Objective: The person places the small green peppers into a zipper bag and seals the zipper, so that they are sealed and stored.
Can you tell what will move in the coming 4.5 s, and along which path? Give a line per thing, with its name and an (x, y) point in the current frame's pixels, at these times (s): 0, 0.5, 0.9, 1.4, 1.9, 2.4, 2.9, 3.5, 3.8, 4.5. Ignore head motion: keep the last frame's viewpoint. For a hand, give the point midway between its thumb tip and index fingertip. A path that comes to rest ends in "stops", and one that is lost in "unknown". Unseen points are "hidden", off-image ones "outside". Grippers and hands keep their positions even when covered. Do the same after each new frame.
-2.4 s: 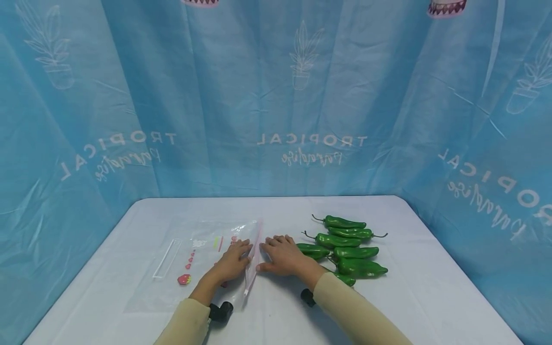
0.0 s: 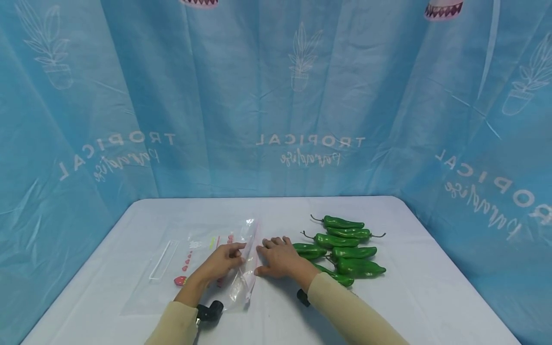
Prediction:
left hand: (240, 252) (237, 248) (233, 245) (226, 245) (219, 244) (217, 243) (213, 243) (217, 238) (218, 236) (216, 232)

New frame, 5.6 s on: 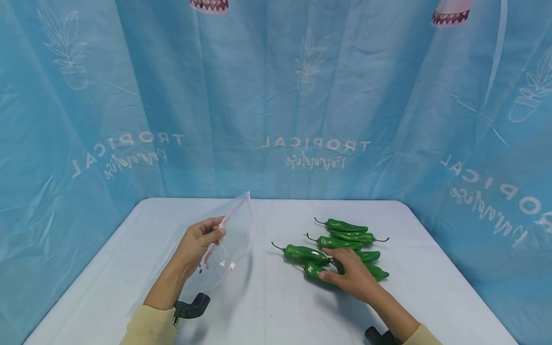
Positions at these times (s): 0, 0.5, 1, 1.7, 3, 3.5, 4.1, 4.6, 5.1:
green pepper: (321, 274) (321, 274) (326, 278) (328, 280) (310, 258) (294, 243) (275, 236) (267, 234) (263, 232)
right hand: (314, 260) (325, 268) (328, 278) (330, 280) (314, 258) (301, 244) (285, 237) (277, 235) (272, 233)

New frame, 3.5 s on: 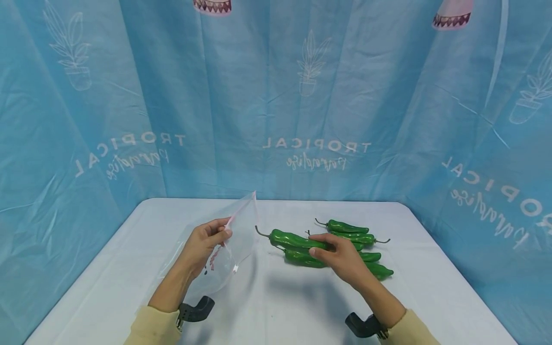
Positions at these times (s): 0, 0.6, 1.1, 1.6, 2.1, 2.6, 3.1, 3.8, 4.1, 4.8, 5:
green pepper: (298, 241) (281, 235) (274, 234) (269, 232) (261, 234) (256, 235) (252, 237) (235, 237) stops
left hand: (228, 226) (227, 225) (227, 225) (227, 224) (228, 223) (228, 223) (229, 222) (223, 218) (222, 217) stops
right hand: (303, 244) (286, 238) (278, 235) (274, 233) (267, 231) (259, 229) (252, 229) (270, 232) (287, 239) (327, 252) (338, 252)

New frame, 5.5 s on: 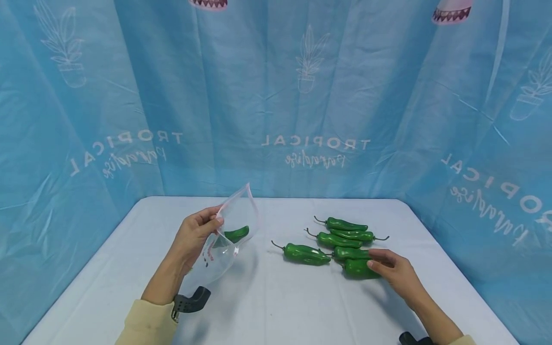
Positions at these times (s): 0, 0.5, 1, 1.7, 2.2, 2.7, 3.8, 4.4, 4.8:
green pepper: (363, 268) (363, 268) (368, 272) (368, 272) (368, 273) (367, 268) (324, 244) (298, 233) (283, 229)
right hand: (360, 254) (366, 258) (369, 261) (367, 268) (367, 270) (365, 264) (324, 242) (299, 231) (286, 226)

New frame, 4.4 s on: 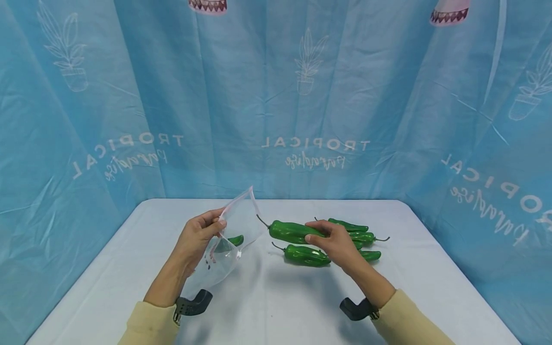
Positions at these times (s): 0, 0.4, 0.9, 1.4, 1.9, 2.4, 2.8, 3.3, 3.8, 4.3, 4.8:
green pepper: (228, 244) (227, 245) (227, 246) (227, 247) (226, 248) (225, 253) (219, 254) (215, 254) stops
green pepper: (297, 233) (283, 229) (275, 228) (262, 227) (259, 228) (246, 241) (227, 247) (223, 247) stops
right hand: (299, 231) (286, 227) (278, 225) (266, 221) (262, 222) (254, 224) (260, 225) (278, 232) (296, 240) (303, 246) (303, 251)

